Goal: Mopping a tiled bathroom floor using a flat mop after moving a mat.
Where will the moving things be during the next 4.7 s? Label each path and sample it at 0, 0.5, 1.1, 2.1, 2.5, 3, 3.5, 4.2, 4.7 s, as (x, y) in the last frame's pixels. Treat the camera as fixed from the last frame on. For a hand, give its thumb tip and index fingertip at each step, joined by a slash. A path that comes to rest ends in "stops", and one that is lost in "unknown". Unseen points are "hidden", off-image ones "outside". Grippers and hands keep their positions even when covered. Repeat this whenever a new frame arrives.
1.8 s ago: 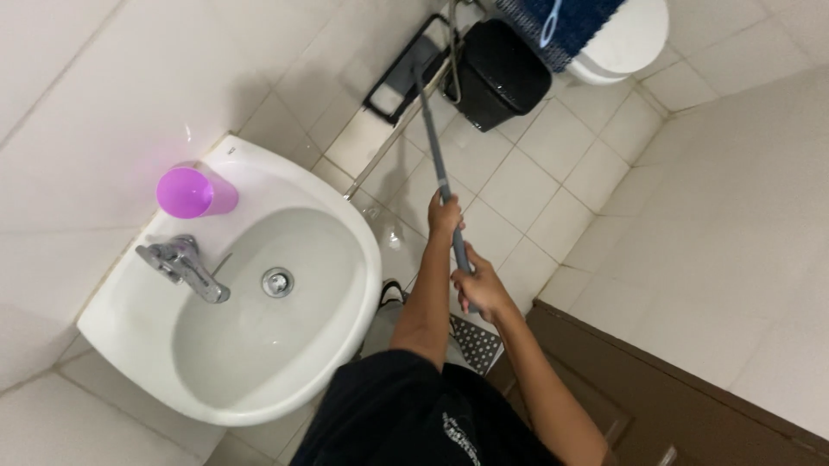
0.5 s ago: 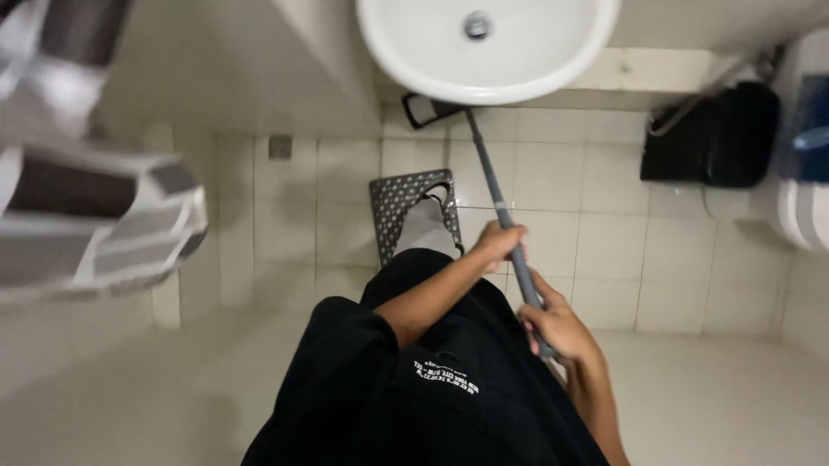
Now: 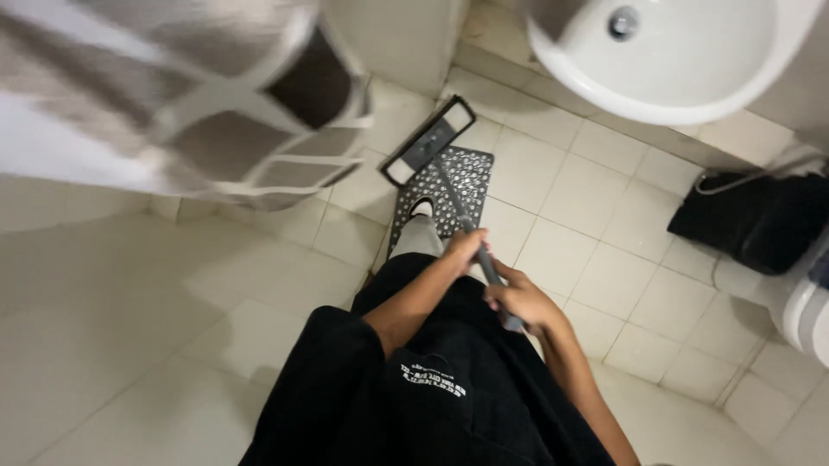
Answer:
flat mop with grey handle: (457, 205) (359, 222) (366, 249) (325, 217) (327, 139) (328, 192) (321, 162) (317, 172) (344, 187)
left hand: (488, 227)/(487, 235) (410, 231)/(411, 235) (421, 240)/(420, 248) (371, 213)/(370, 219) (368, 148)/(374, 150) (379, 214)/(384, 216) (374, 182)/(367, 185) (362, 191)/(365, 194) (399, 203)/(402, 208)
right hand: (489, 293)/(483, 258) (408, 273)/(394, 256) (430, 292)/(437, 291) (387, 244)/(387, 249) (367, 196)/(369, 192) (414, 267)/(414, 259) (374, 214)/(370, 216) (367, 246)/(365, 235) (404, 239)/(400, 236)

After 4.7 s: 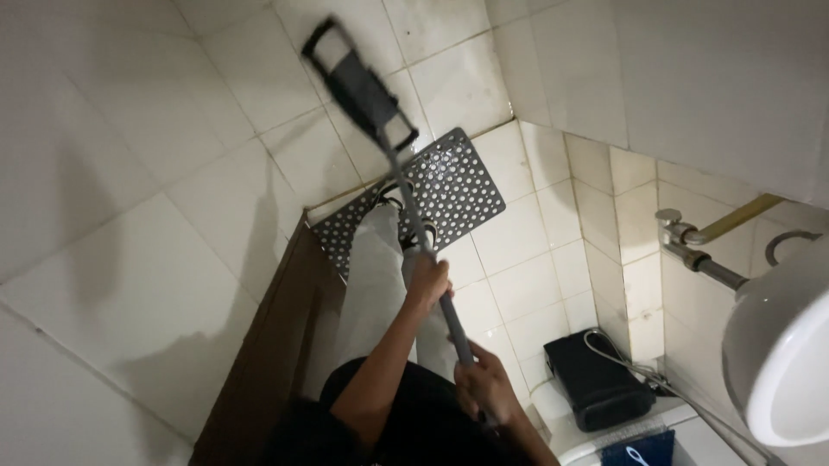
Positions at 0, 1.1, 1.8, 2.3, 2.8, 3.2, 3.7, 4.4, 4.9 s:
flat mop with grey handle: (407, 197) (414, 195) (477, 177) (485, 145) (467, 154) (448, 199) (456, 178) (461, 114) (457, 136)
left hand: (444, 262)/(437, 261) (455, 275)/(447, 266) (511, 248)/(509, 249) (506, 204)/(496, 206) (478, 202)/(470, 205) (474, 276)/(471, 280) (481, 235)/(482, 239) (476, 173)/(474, 181) (471, 194)/(476, 206)
right hand: (461, 367)/(446, 342) (468, 387)/(459, 354) (515, 365)/(522, 331) (500, 317)/(515, 278) (464, 323)/(485, 281) (476, 410)/(487, 363) (491, 358)/(497, 317) (466, 274)/(471, 244) (466, 316)/(476, 279)

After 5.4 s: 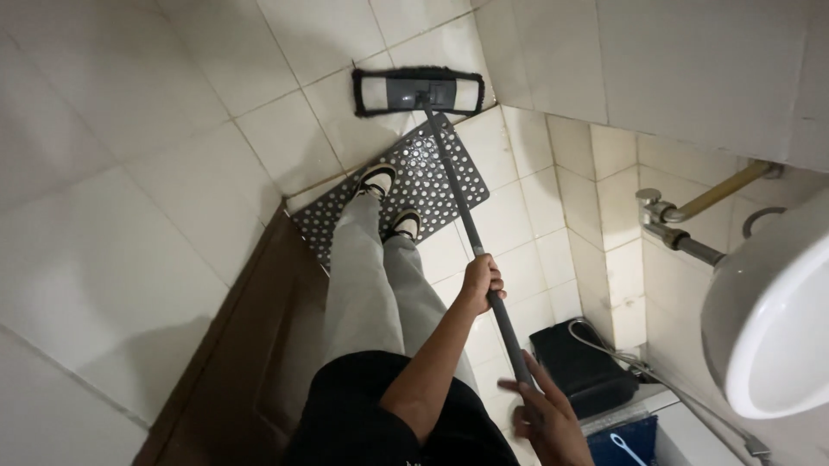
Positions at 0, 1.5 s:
flat mop with grey handle: (464, 211) (440, 108)
left hand: (494, 265)/(489, 268) (454, 151)/(436, 136)
right hand: (522, 378)/(525, 351) (446, 247)/(455, 230)

